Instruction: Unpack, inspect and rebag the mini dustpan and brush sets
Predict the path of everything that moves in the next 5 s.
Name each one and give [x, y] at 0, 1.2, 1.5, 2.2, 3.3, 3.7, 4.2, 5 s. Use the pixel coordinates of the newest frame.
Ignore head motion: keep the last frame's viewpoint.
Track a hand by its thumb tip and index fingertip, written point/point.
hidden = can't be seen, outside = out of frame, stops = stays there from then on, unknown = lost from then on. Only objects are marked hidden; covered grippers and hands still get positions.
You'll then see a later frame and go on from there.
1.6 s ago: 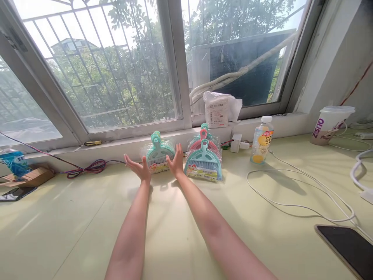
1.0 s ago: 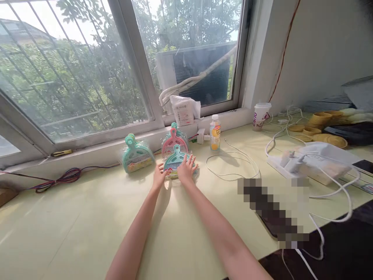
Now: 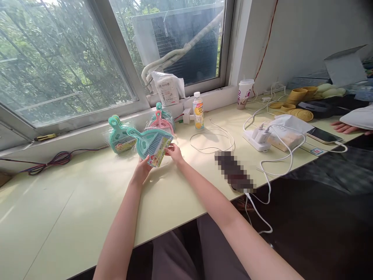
teal mini dustpan: [151, 144] [150, 161] [156, 150] [159, 157] hidden [151, 172] [151, 172] [161, 170]
teal brush with blue bristles: [153, 145] [153, 160] [158, 150] [160, 158] [191, 159] [191, 160] [191, 158] [161, 167]
clear plastic bag: [151, 145] [127, 170] [96, 189] stops
yellow printed label card: [159, 152] [157, 160] [161, 151] [204, 142] stops
left hand: [150, 155]/[151, 149] [113, 162]/[113, 163] [104, 162]/[104, 158] [145, 154]/[149, 154] unknown
right hand: [163, 147]/[167, 146] [157, 156]/[159, 149] [163, 148]/[167, 145] [183, 135]/[177, 144] [187, 147]/[186, 149] [183, 142]/[184, 143] [180, 150]/[181, 149] [160, 155]/[161, 150]

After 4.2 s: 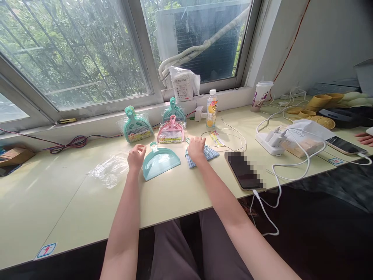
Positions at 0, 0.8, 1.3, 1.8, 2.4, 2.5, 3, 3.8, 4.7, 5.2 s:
teal mini dustpan: [160, 163] [171, 161] [183, 162] [185, 157] [182, 153] [181, 152] [165, 148] [166, 148] [167, 148] [166, 144]
teal brush with blue bristles: [199, 154] [170, 158] [181, 161] [184, 157] [180, 154] [179, 152] [167, 149] [168, 150] [168, 150] [167, 145]
yellow printed label card: [216, 139] [216, 139] [216, 139] [216, 139] [216, 139] [216, 139] [213, 138] [202, 136] [169, 158] [170, 149]
left hand: [146, 148]/[145, 148] [162, 146]/[163, 147] [170, 154]/[168, 162] [166, 157]/[171, 155] [168, 147]/[166, 138] [172, 146]/[170, 139] [159, 145]/[161, 144] [161, 147]/[161, 145] [167, 154]/[166, 147] [165, 150]/[163, 144]
right hand: [191, 144]/[192, 143] [172, 146]/[173, 142] [172, 155]/[172, 148] [176, 155]/[174, 151] [175, 146]/[176, 143] [176, 141]/[177, 139] [208, 142]/[205, 139] [207, 138]/[205, 135] [171, 149]/[171, 146] [175, 142]/[180, 137]

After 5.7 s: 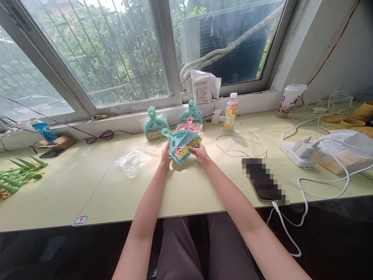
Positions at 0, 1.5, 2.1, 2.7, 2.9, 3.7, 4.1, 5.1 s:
teal mini dustpan: [182, 145] [182, 146] [180, 142] [183, 138] [182, 139] [187, 141] [182, 140] [168, 150]
teal brush with blue bristles: [183, 145] [182, 146] [182, 142] [184, 139] [183, 140] [188, 143] [183, 142] [170, 151]
clear plastic bag: [133, 162] [161, 134] [169, 130] [176, 132] [176, 133] [182, 136] [177, 137] [166, 148]
yellow printed label card: [186, 149] [186, 149] [184, 146] [187, 145] [186, 144] [189, 148] [184, 144] [173, 153]
left hand: [171, 143]/[173, 143] [165, 145]/[157, 134] [169, 145]/[166, 137] [177, 145]/[181, 142] [175, 143]/[176, 139] [182, 149]/[181, 140] [177, 145]/[177, 140] unknown
right hand: [187, 147]/[192, 143] [186, 148]/[190, 144] [184, 146]/[188, 143] [187, 143]/[192, 141] [187, 144]/[192, 141] [196, 138]/[196, 140] [186, 145]/[191, 141] [179, 152]/[178, 148]

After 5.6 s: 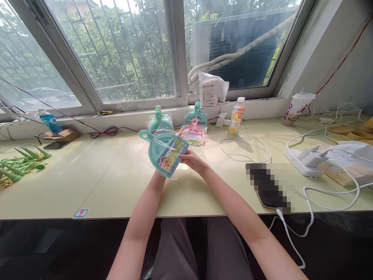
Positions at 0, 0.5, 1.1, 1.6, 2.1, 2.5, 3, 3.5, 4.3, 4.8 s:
teal mini dustpan: [166, 152] [174, 142] [185, 136] [187, 136] [189, 136] [188, 135] [178, 142] [184, 136] [172, 139] [183, 142]
teal brush with blue bristles: [168, 153] [175, 143] [186, 137] [187, 138] [189, 137] [189, 137] [179, 143] [185, 139] [173, 140] [183, 144]
clear plastic bag: [166, 150] [174, 140] [185, 135] [186, 136] [188, 136] [188, 135] [178, 142] [184, 137] [172, 140] [183, 143]
yellow printed label card: [172, 156] [178, 148] [189, 142] [189, 142] [191, 142] [191, 142] [184, 147] [187, 143] [174, 146] [185, 149]
left hand: [170, 138]/[183, 137] [167, 136]/[177, 135] [180, 141]/[173, 133] [176, 139]/[176, 136] [182, 142]/[180, 139] [177, 138]/[180, 136] [158, 137]/[174, 135] [163, 136]/[176, 136] [168, 146]/[169, 142] [176, 153]/[176, 147]
right hand: [178, 156]/[176, 152] [182, 148]/[183, 145] [190, 146]/[193, 141] [189, 145]/[194, 142] [190, 145]/[195, 142] [190, 145]/[195, 141] [185, 151]/[186, 145] [187, 147]/[189, 142] [196, 149]/[188, 142] [197, 143]/[197, 144]

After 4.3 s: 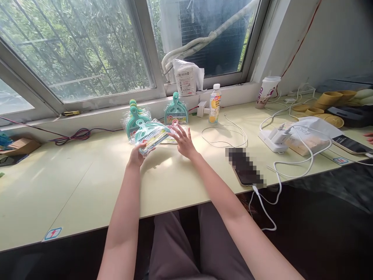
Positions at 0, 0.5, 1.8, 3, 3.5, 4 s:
teal mini dustpan: [151, 135] [163, 137] [154, 135] [139, 123] stops
teal brush with blue bristles: [152, 137] [164, 139] [154, 138] [139, 125] stops
clear plastic bag: [152, 137] [163, 139] [155, 137] [139, 125] stops
yellow printed label card: [154, 142] [166, 144] [155, 144] [140, 130] stops
left hand: [147, 144]/[148, 140] [157, 150]/[157, 143] [146, 143]/[144, 143] [133, 134]/[127, 129] stops
right hand: [177, 143]/[168, 137] [178, 137]/[178, 138] [169, 140]/[168, 134] [153, 128]/[155, 126] [155, 139]/[155, 133] [153, 130]/[155, 131]

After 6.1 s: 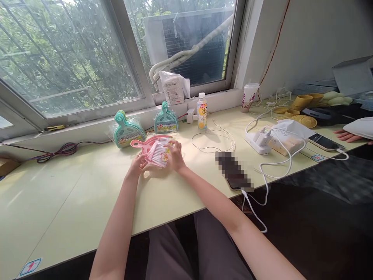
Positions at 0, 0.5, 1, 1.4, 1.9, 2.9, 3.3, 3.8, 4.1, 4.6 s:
pink mini dustpan: [156, 150] [158, 150] [159, 154] [160, 154] [163, 150] [159, 162] [165, 164] [161, 163] [156, 162] [147, 163]
pink brush with white bristles: [158, 152] [160, 150] [161, 154] [162, 154] [164, 151] [159, 164] [163, 165] [161, 163] [158, 163] [179, 157]
clear plastic bag: [157, 152] [157, 149] [157, 152] [146, 149] [99, 173] stops
yellow printed label card: [167, 153] [167, 149] [166, 151] [167, 149] [171, 147] [197, 146] stops
left hand: [148, 154]/[146, 154] [153, 157]/[151, 151] [152, 161]/[153, 156] [141, 159]/[141, 155] [127, 156]/[129, 155] [152, 151]/[157, 152] [158, 152]/[163, 149] [156, 150]/[159, 145] [158, 153]/[157, 145] [139, 159]/[138, 157]
right hand: [169, 154]/[162, 146] [170, 148]/[172, 145] [167, 150]/[170, 146] [169, 149]/[172, 145] [172, 146]/[176, 143] [176, 141]/[173, 148] [169, 147]/[169, 151] [163, 147]/[167, 150] [159, 149]/[164, 149] [178, 146]/[181, 145]

